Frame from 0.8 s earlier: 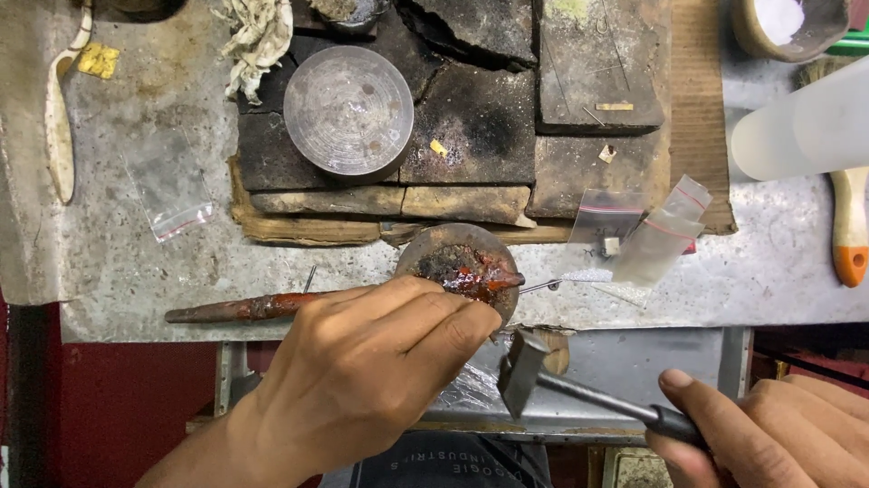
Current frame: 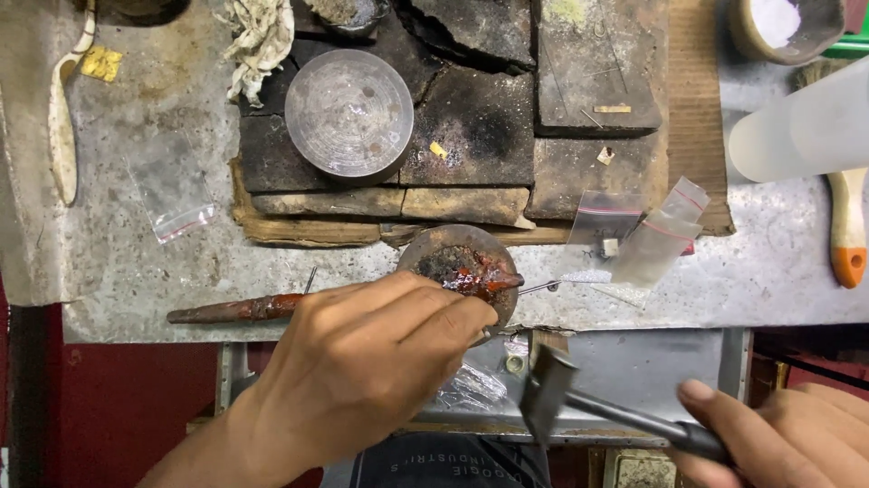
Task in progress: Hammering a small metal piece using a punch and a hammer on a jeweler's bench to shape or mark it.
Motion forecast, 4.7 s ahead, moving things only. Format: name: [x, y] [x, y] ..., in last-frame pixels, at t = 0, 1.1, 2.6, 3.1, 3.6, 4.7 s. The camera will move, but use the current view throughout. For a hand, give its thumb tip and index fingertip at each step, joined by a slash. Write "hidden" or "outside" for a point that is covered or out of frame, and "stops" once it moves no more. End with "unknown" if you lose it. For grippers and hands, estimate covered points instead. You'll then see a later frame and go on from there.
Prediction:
small steel hammer with black grip: [618, 412] [612, 390] [684, 386] [717, 348] [714, 361] [648, 373]
small metal piece: [486, 332] [480, 327] [474, 315] [477, 318] [480, 321] [483, 328]
left hand: [463, 311]/[477, 322] [451, 305]/[478, 318] [451, 320]/[468, 303] [451, 308]/[475, 312] stops
right hand: [682, 428]/[685, 372] [677, 422]/[682, 366] [745, 417]/[741, 364] [759, 390]/[755, 346] [761, 406]/[762, 361] [713, 411]/[714, 360]

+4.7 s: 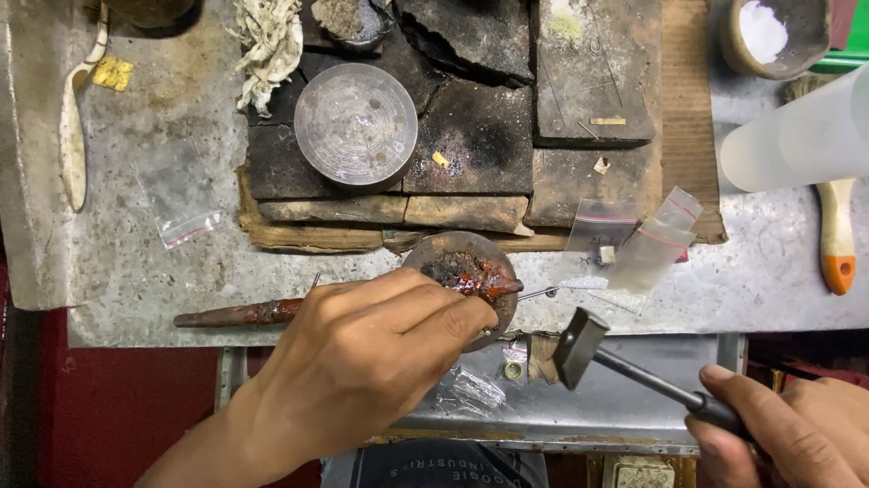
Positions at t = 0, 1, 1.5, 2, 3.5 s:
small steel hammer with black grip: [646, 378] [577, 371] [606, 424] [579, 385] [629, 386]
right hand: [709, 415]/[710, 365] [642, 417]/[655, 360] [658, 440]/[668, 375] [637, 424]/[648, 365] [685, 420]/[693, 369]

